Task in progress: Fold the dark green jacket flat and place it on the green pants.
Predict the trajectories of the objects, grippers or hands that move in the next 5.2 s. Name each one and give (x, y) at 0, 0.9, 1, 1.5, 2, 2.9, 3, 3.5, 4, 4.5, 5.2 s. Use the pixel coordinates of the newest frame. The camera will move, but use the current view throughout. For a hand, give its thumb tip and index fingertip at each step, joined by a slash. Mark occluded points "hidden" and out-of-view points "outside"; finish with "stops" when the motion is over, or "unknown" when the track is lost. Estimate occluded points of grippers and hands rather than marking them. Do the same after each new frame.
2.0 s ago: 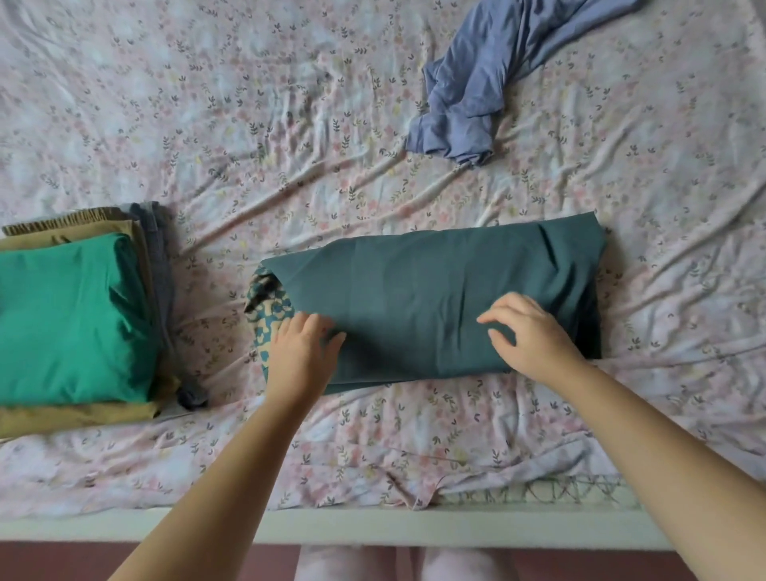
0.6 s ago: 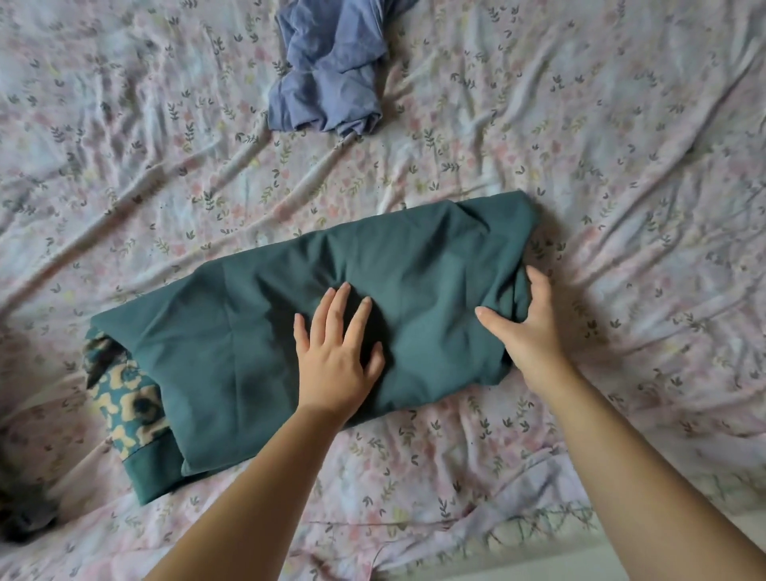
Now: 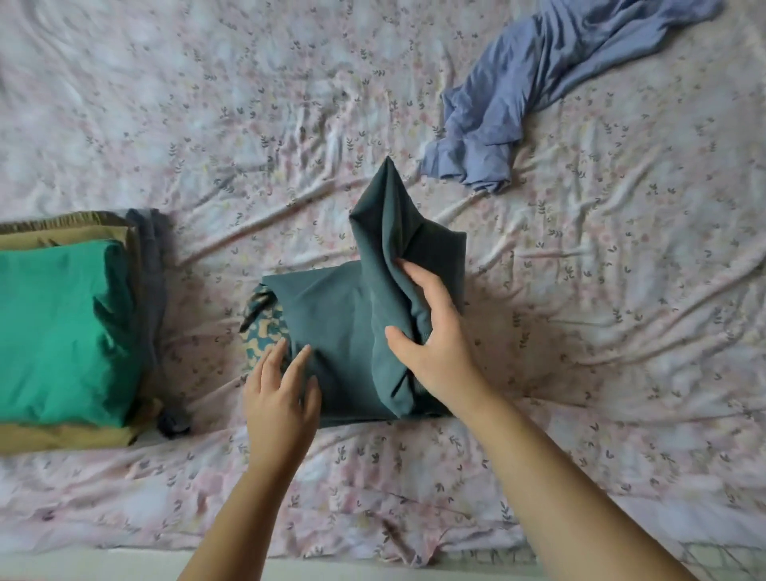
dark green jacket: (373, 329) (346, 331) (345, 331) (324, 344) (342, 342) (339, 342) (335, 342) (151, 349) (32, 344) outside (57, 347)
left hand: (313, 378)/(309, 353) (298, 285)/(269, 263) (281, 278)/(262, 273) (209, 327)/(204, 322) (327, 328)/(314, 296) (281, 344)/(247, 302) (278, 347)/(253, 299) (51, 347)/(32, 289) outside outside outside
right hand: (382, 326)/(394, 262) (383, 314)/(395, 269) (366, 318)/(387, 264) (341, 335)/(361, 280) (356, 331)/(368, 286) (378, 330)/(408, 273) (377, 331)/(406, 275) (192, 342)/(238, 271) (51, 324)/(95, 266) (4, 344)/(17, 286) (62, 335)/(90, 308)

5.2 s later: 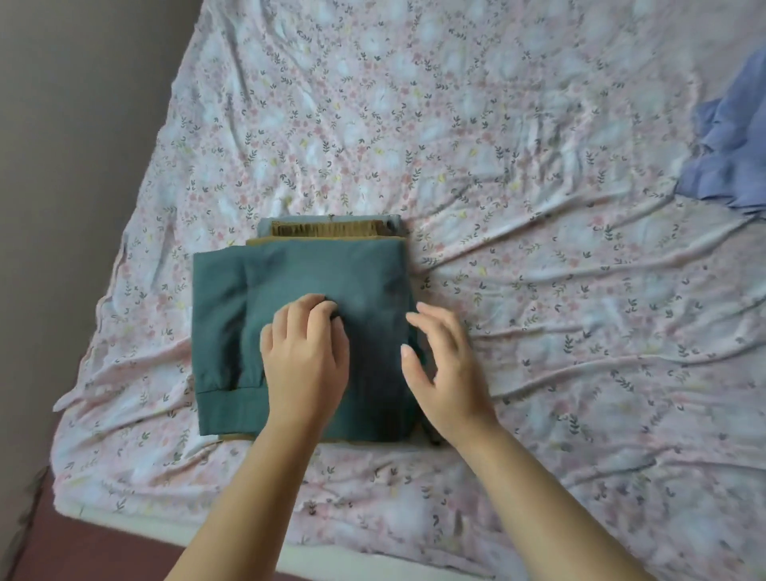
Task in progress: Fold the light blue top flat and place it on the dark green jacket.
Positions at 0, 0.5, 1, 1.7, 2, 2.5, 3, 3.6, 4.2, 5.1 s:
light blue polo shirt: (733, 144) (733, 144) (733, 144) outside outside (702, 288) (738, 281) (712, 285) outside outside
left hand: (330, 316)/(327, 308) (701, 334)/(668, 326) (682, 268)/(648, 238) (689, 337)/(676, 309) (542, 403)/(537, 391) (648, 343)/(626, 315) (638, 295)/(660, 304) (622, 293)/(589, 257) (665, 342)/(690, 352) unknown
right hand: (405, 340)/(406, 313) outside (751, 206)/outside (765, 346)/(762, 347) (581, 456)/(569, 440) (725, 323)/(748, 305) (730, 301)/(745, 303) outside outside unknown

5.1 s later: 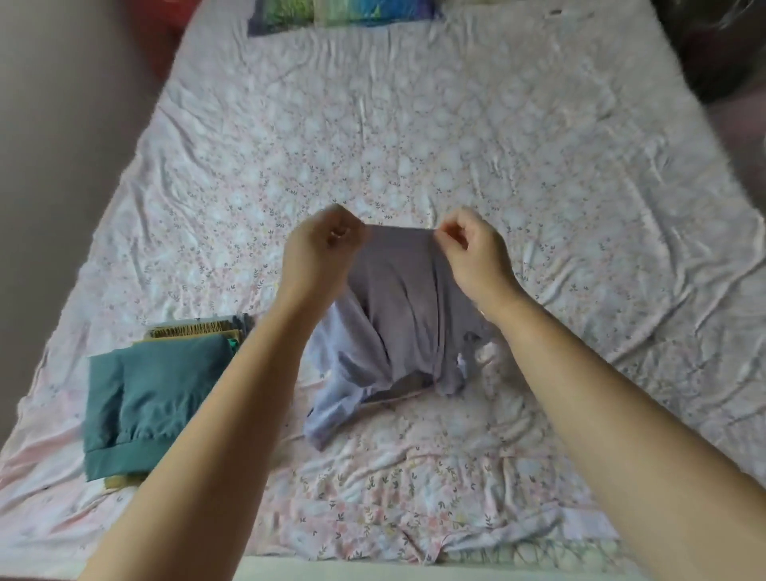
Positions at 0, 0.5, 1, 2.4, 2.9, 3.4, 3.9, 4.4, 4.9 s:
light blue polo shirt: (397, 314) (389, 305) (425, 409) (458, 419) (507, 354) (523, 316) (483, 357) (432, 362) (421, 360)
left hand: (362, 230)/(365, 236) (343, 217)/(348, 223) (416, 490)/(421, 483) (519, 396)/(507, 390) (519, 220)/(511, 224) (448, 6)/(451, 21) (454, 204)/(433, 155) (341, 185)/(312, 234) (325, 165)/(343, 218)
right hand: (434, 230)/(436, 233) (442, 213)/(441, 218) (511, 497)/(509, 500) (488, 422)/(505, 429) (564, 306)/(599, 292) (633, 218)/(627, 139) (593, 224)/(615, 215) (585, 268)/(589, 263) (599, 250)/(596, 265)

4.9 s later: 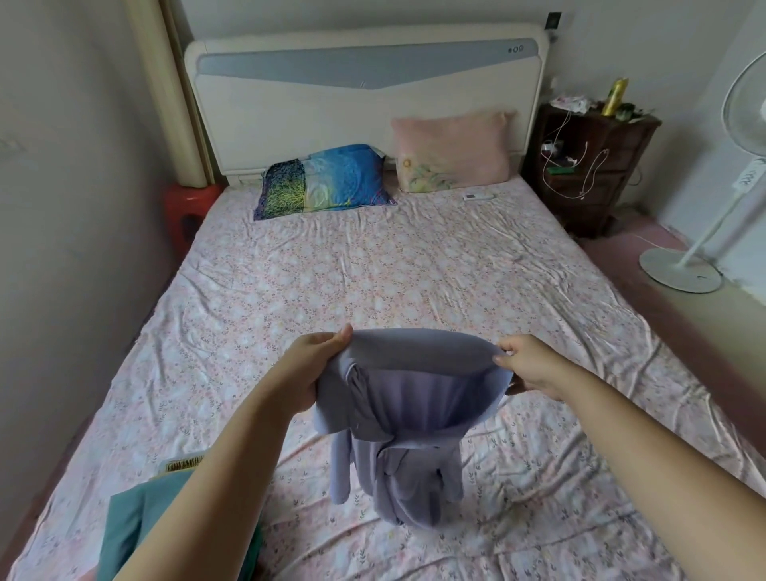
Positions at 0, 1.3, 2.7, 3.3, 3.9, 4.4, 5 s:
light blue polo shirt: (409, 431) (414, 419) (435, 412) (449, 411) (434, 408) (432, 420) outside
left hand: (354, 330)/(361, 354) (321, 319)/(329, 341) (338, 327)/(341, 335) (330, 326)/(334, 334) (321, 315)/(320, 319) (306, 343)/(314, 330) (215, 440)/(249, 389)
right hand: (495, 358)/(493, 366) (478, 339)/(465, 340) (529, 359)/(534, 351) (551, 333)/(530, 333) (520, 334)/(522, 342) (504, 336)/(500, 341) (667, 387)/(625, 373)

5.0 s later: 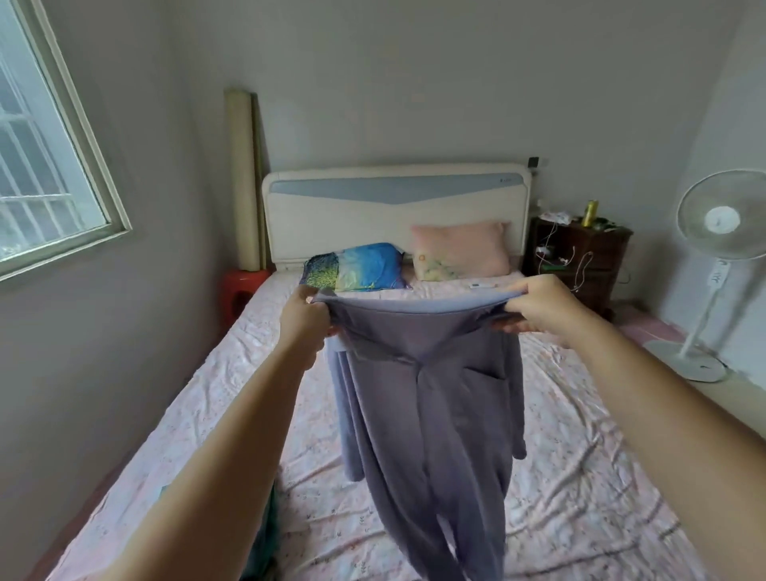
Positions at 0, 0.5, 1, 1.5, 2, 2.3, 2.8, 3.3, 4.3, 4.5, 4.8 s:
light blue polo shirt: (431, 425) (427, 520) outside (462, 562) (450, 570) (432, 532) (416, 482) (400, 468) (405, 495) stops
left hand: (313, 312)/(329, 294) (299, 354)/(304, 366) (328, 464)/(323, 414) (328, 389)/(286, 407) (289, 417)/(261, 439) (335, 417)/(310, 436) (345, 421)/(336, 427) (346, 424)/(339, 427) (351, 537)/(340, 539) (329, 547)/(329, 553) (339, 560)/(326, 561)
right hand: (509, 309)/(491, 304) (553, 336)/(566, 353) (605, 453)/(565, 401) (604, 380)/(630, 388) (596, 421)/(622, 440) (520, 412)/(540, 427) (471, 416)/(475, 417) (446, 416)/(449, 417) (462, 529)/(475, 525) (476, 540)/(480, 548) (471, 549)/(485, 542)

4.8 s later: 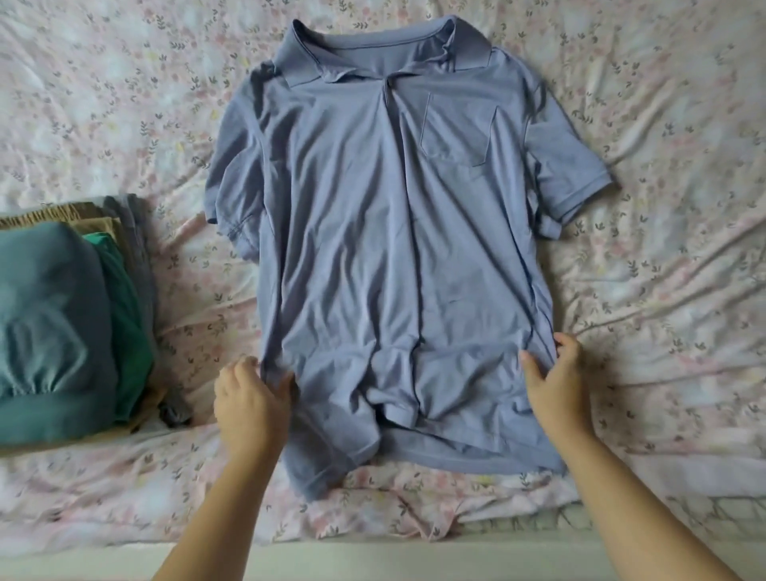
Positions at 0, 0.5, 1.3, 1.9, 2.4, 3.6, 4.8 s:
light blue polo shirt: (405, 258) (403, 263) (389, 295) (363, 323) (363, 325) (409, 315) (417, 331)
left hand: (281, 371)/(258, 374) (324, 463)/(310, 462) (264, 472)/(263, 461) (178, 535)/(190, 510) (176, 523)/(184, 504) (397, 461)/(385, 447) (415, 507)/(398, 489)
right hand: (525, 352)/(549, 339) (511, 446)/(509, 435) (357, 458)/(355, 431) (323, 498)/(309, 487) (345, 506)/(338, 510) (597, 493)/(611, 472) (612, 510)/(602, 490)

